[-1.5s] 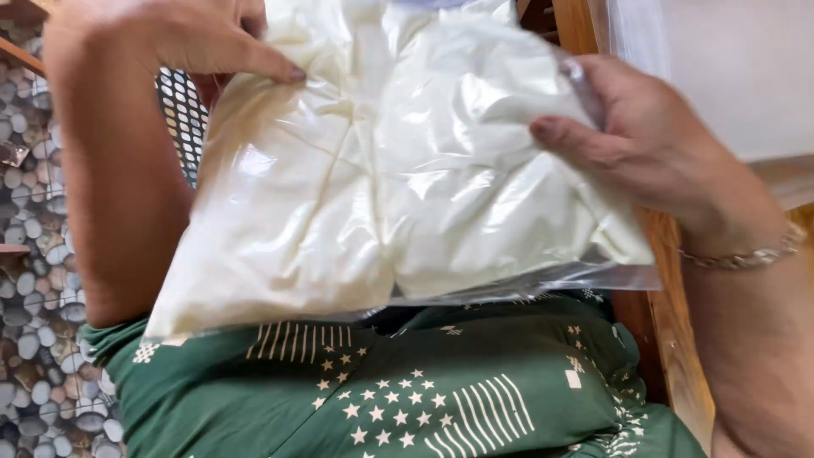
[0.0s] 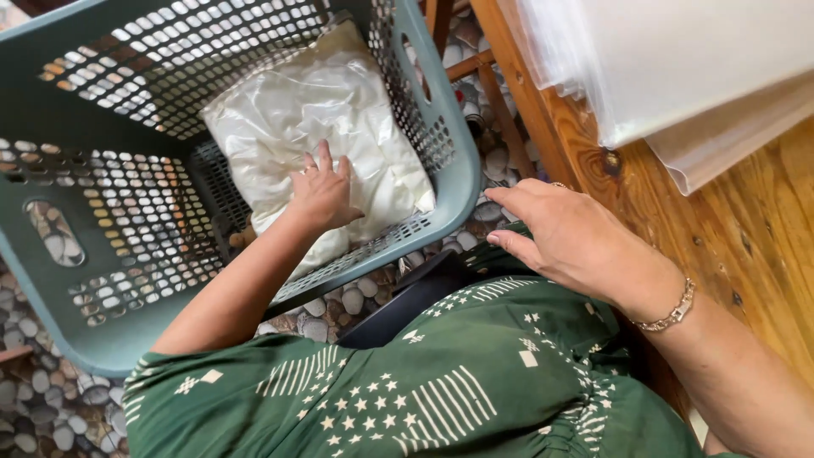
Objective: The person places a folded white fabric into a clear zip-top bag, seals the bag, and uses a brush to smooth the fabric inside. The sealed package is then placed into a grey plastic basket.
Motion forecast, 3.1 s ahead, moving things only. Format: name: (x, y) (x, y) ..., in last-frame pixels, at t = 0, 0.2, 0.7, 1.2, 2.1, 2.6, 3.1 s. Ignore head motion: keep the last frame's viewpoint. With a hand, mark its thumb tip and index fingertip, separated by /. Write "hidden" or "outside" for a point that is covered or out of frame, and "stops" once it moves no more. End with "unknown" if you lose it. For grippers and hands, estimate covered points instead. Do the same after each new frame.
white fabric in clear zip-top bag: (318, 146) (332, 143) (459, 203) (459, 203) hidden hidden hidden
left hand: (364, 219)/(346, 158) (380, 205)/(373, 154) (364, 188)/(354, 142) unknown
right hand: (498, 237)/(489, 198) (506, 257)/(506, 217) outside outside outside outside outside

